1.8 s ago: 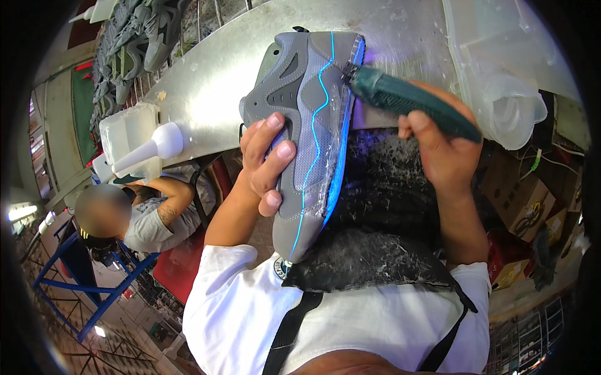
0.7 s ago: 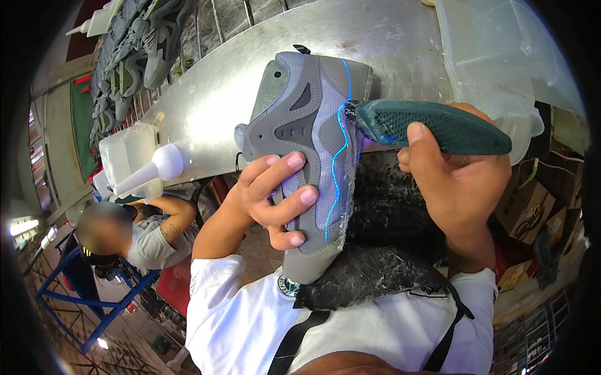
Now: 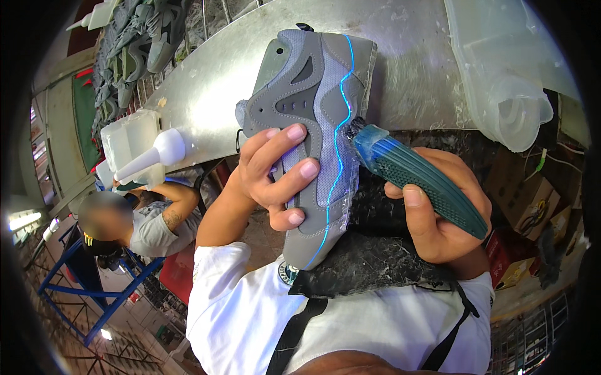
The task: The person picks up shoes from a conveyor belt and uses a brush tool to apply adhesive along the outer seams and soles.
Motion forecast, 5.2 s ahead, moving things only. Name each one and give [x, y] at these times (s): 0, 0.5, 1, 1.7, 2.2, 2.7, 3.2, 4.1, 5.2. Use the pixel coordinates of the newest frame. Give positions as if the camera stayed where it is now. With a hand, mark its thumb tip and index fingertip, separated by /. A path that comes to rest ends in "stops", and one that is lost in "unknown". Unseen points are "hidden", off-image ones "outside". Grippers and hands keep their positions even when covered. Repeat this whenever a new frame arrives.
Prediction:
green-handled glue brush: [420, 176] [422, 208] [423, 220] [425, 257] [421, 300] [418, 347] outside [487, 151] [507, 87]
gray sneaker upper on a last: [312, 141] [313, 142] [311, 147] [319, 162] [336, 169] [362, 161] [428, 102] outside [288, 66]
left hand: [313, 184]/[303, 215] [310, 182]/[306, 207] [312, 186]/[317, 207] [317, 167]/[318, 161] [327, 146]/[328, 143] [340, 124]/[355, 84] [369, 116]/outside [307, 112]/outside [302, 101]/outside
right hand: [407, 185]/[413, 159] [405, 214]/[417, 191] [422, 228]/[423, 209] [425, 275]/[435, 238] [420, 318]/[439, 282] [408, 372]/[445, 335] unknown

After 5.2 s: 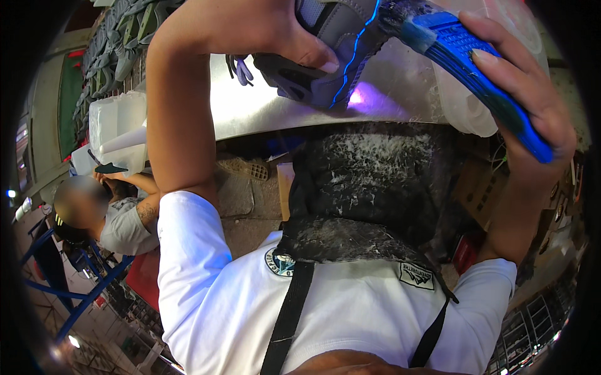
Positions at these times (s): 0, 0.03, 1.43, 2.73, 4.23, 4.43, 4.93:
green-handled glue brush: [474, 70] [471, 70] [426, 90] [498, 125] [475, 176] [467, 188] [476, 199]
gray sneaker upper on a last: [324, 47] [324, 48] [322, 38] [248, 37] [351, 108] [350, 106] [354, 102]
left hand: [332, 73]/outside [335, 73]/outside [344, 60]/outside [274, 112]/[226, 53] [323, 116]/[323, 6] [323, 109]/[316, 4] [339, 92]/[327, 3]
right hand: [487, 91]/[475, 51] [483, 90]/[471, 51] [424, 97]/[419, 68] [499, 130]/[499, 117] [480, 200]/[487, 159] [468, 212]/[477, 173] [474, 228]/[481, 186]

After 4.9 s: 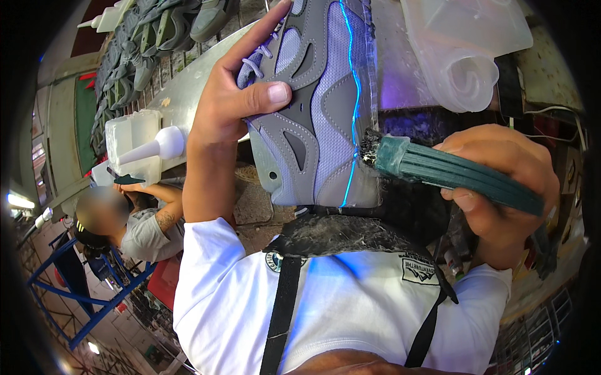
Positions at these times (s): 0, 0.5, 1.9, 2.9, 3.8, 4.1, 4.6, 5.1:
green-handled glue brush: [453, 171] [485, 165] [530, 62] [519, 104] [542, 148] [530, 140] [527, 156] [513, 138]
gray sneaker upper on a last: [317, 94] [319, 91] [310, 87] [315, 124] [195, 30] outside outside outside
left hand: [287, 86]/[285, 10] [285, 57]/[292, 11] [267, 101]/[325, 105] [312, 141]/[372, 159] [222, 55]/[209, 18] unknown
right hand: [455, 205]/[458, 155] [497, 202]/[490, 129] [499, 82]/[455, 41] [532, 150]/[507, 121] [552, 172]/[548, 149] [544, 162]/[539, 140] [535, 173]/[529, 165] [512, 158]/[522, 138]

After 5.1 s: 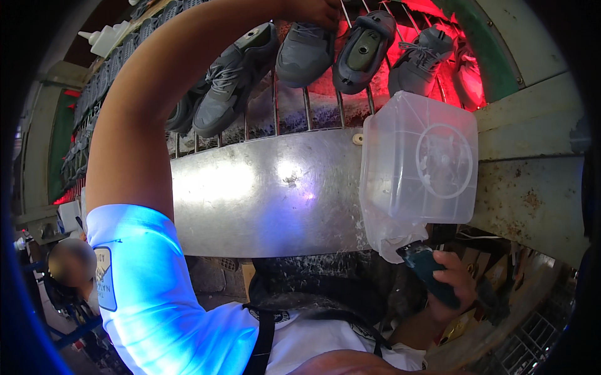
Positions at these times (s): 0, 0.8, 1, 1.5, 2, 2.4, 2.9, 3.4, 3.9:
green-handled glue brush: [429, 273] [418, 270] [418, 269] [413, 265] [412, 264] [412, 262] [416, 255] [415, 250] [415, 244]
gray sneaker upper on a last: [305, 49] [317, 48] [314, 49] [320, 49] [321, 47] [326, 45] [329, 44] [330, 44] [332, 51]
left hand: [321, 26]/[330, 27] [328, 25]/[329, 27] [329, 26]/[331, 28] [329, 23]/[333, 25] [331, 22]/[336, 25] [333, 21]/[337, 23] [337, 21]/[339, 21] [336, 22]/[342, 21] [338, 27]/[344, 27]
right hand: [425, 286]/[436, 273] [410, 288]/[424, 269] [411, 287]/[424, 269] [404, 280]/[419, 258] [400, 278]/[419, 255] [401, 278]/[428, 252] [404, 266]/[436, 237] [402, 260]/[429, 233] [403, 256]/[433, 224]

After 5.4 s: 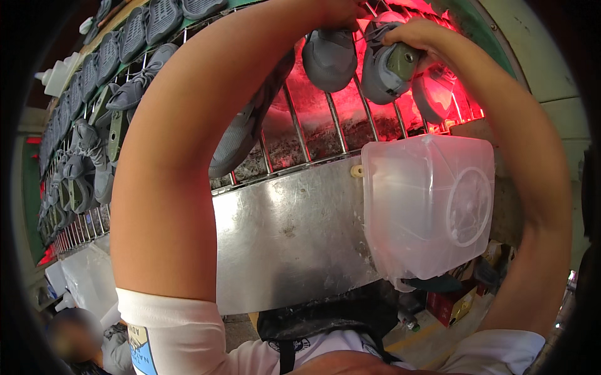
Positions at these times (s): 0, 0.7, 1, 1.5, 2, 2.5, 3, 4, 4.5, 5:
gray sneaker upper on a last: [330, 56] [335, 63] [345, 66] [343, 62] [341, 63] [339, 64] [343, 61] [379, 44] stops
gray sneaker upper on a last: [389, 64] [400, 49] [407, 51] [407, 54] [405, 50] [399, 49] [438, 64] stops
gray sneaker upper on a last: hidden hidden hidden hidden hidden hidden hidden [173, 61] [201, 40] [169, 36]
left hand: [345, 30]/[344, 26] [349, 36]/[349, 33] [351, 38]/[352, 36] [361, 32]/[372, 23] [362, 25]/[365, 17] [362, 35]/[359, 29] [362, 28]/[370, 23] [175, 70]/[157, 58] [193, 26]/[185, 24] [166, 69]/[152, 56]
right hand: [382, 43]/[392, 45] [396, 22]/[407, 28] [401, 29]/[407, 26] [399, 32]/[393, 27] [392, 37]/[393, 33] [384, 13]/[380, 7] outside [433, 284]/[443, 262] [434, 291]/[444, 267] [429, 291]/[442, 275]

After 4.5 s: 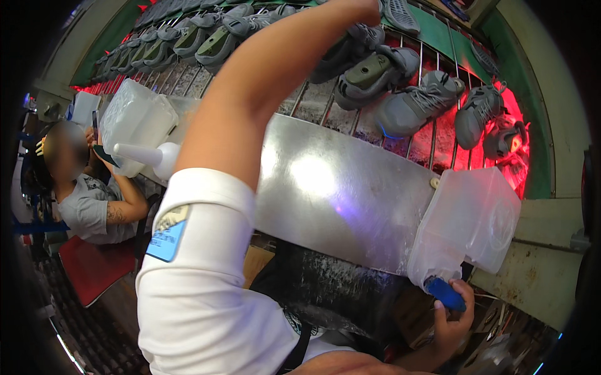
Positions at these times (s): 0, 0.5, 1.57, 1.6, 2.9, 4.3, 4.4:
green-handled glue brush: [445, 292] [442, 296] [448, 286] [445, 287] [374, 254] [388, 270] [391, 266]
gray sneaker upper on a last: [364, 34] [359, 15] [344, 189] [347, 191] [314, 257] stops
left hand: [367, 21]/[359, 14] [343, 33]/[333, 16] [358, 214]/[317, 64] [354, 226]/[333, 82] [306, 264]/[290, 283] [302, 280]/[300, 299] [300, 293]/[306, 300]
right hand: [439, 305]/[455, 285] [436, 304]/[452, 290] [444, 282]/[449, 276] [444, 283]/[449, 277] [381, 271]/[369, 253] [376, 272]/[386, 263] [379, 266]/[389, 258]

